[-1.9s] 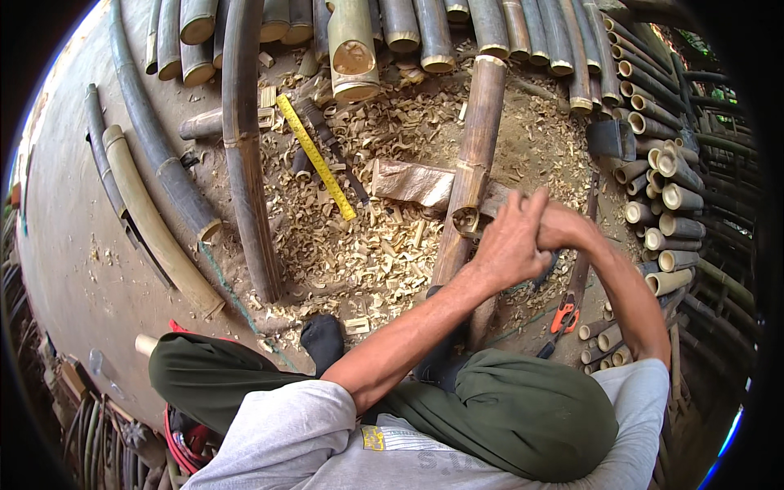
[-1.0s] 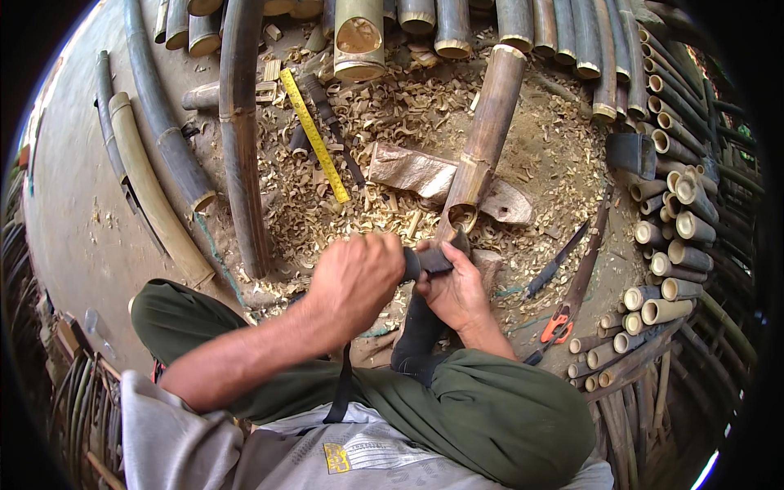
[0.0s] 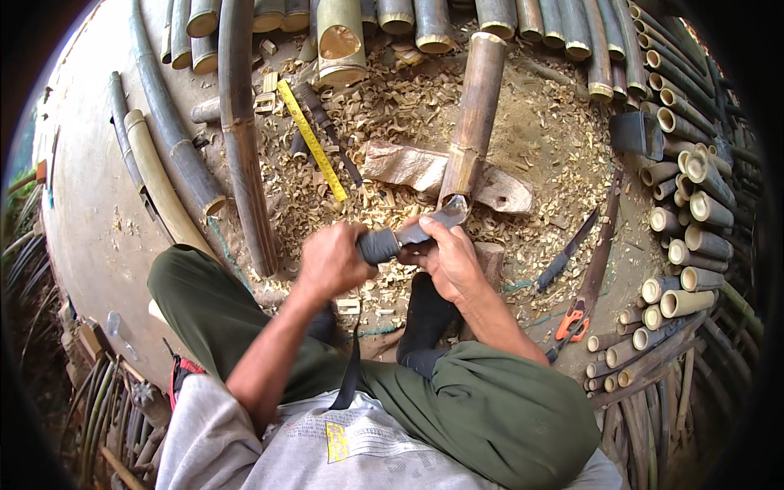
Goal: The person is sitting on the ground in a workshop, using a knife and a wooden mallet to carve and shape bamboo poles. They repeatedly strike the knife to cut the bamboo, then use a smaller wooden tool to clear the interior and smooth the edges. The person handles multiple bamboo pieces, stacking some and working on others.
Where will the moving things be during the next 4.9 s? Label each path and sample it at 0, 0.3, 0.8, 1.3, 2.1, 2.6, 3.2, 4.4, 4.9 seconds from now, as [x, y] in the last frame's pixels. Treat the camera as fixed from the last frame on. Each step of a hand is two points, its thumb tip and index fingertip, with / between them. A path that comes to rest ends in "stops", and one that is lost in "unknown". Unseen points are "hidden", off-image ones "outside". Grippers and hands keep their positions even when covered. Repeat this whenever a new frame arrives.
carving knife with black wrapped handle: [382, 245] [410, 231] [461, 206] [514, 180] [512, 296] [514, 317] stops
chisel with dark wooden handle: [328, 132] [328, 132] [328, 132] [328, 132] [299, 128] [512, 242] [500, 221] [526, 183] [467, 140]
wooden club mallet: [486, 272] [486, 272] [486, 272] [486, 272] [486, 272] [495, 358] [569, 416] [593, 311] [553, 308]
brown bamboo pole with carved hole: [464, 159] [460, 155] [461, 163] [467, 151] [461, 186] stops
left hand: [369, 266]/[359, 248] [408, 202]/[403, 206] [516, 283]/[552, 262] [485, 214]/[473, 147] [306, 107]/[291, 105] [539, 274]/[539, 260] [532, 251]/[533, 236] [556, 218]/[535, 206] [503, 145]/[495, 146]
right hand: [426, 217]/[407, 227] [450, 205]/[426, 198] [492, 254]/[495, 243] [484, 193]/[486, 192] [513, 297]/[530, 288] [473, 320]/[502, 308] [526, 332]/[562, 305] [577, 294]/[607, 258] [551, 322]/[592, 278]

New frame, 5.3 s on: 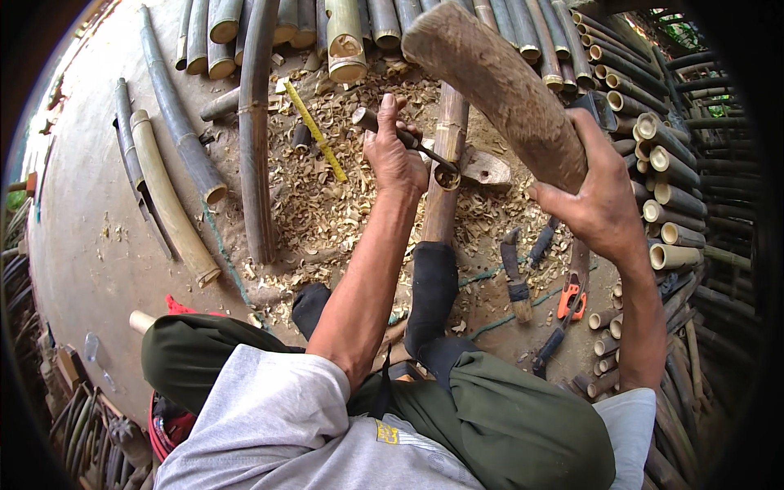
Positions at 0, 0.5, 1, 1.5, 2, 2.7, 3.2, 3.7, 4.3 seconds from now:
chisel with dark wooden handle: [403, 138] [426, 146] [449, 155] [426, 171] [393, 144] [349, 112] [336, 160] stops
wooden club mallet: [505, 103] [404, 118] [429, 54] [473, 97] [440, 128] [530, 126] [490, 287] [484, 289] hidden
long dark bamboo pole with side peg: [252, 115] [252, 115] [252, 115] [252, 115] [252, 115] [252, 115] [252, 113] [378, 129] [501, 196]
left hand: [385, 95]/[397, 102] [432, 127]/[434, 115] [479, 146]/[475, 139] [464, 163]/[467, 158] [436, 143]/[437, 136] [376, 101]/[371, 107] [277, 193]/[241, 179] [436, 263]/[397, 224] [506, 341]/[470, 311]
right hand: [544, 186]/[549, 126] [472, 157]/[468, 99] [503, 177]/[519, 105] [533, 187]/[538, 121] [507, 199]/[511, 126] [542, 203]/[558, 163] [476, 320]/[505, 305] [475, 320]/[499, 301] [503, 304]/[525, 274]

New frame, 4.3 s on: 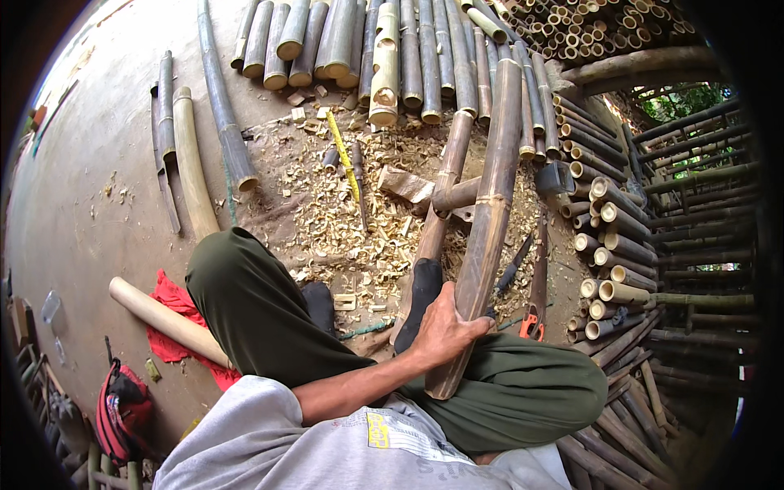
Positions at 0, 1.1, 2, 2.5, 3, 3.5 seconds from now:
wooden club mallet: hidden [636, 214] [528, 189] [517, 176] [510, 177] [499, 180]
long dark bamboo pole with side peg: [492, 208] [480, 205] [481, 209] [477, 210] [473, 214] [481, 218]
left hand: [490, 321]/[460, 303] [487, 325]/[457, 307] [481, 326]/[454, 295] [475, 323]/[453, 293] [470, 323]/[458, 291] [458, 326]/[455, 296]
right hand: [481, 309]/[496, 292] [620, 244]/[629, 225] [526, 232]/[542, 204] [520, 223]/[535, 197] [510, 225]/[527, 198] [503, 228]/[522, 203]

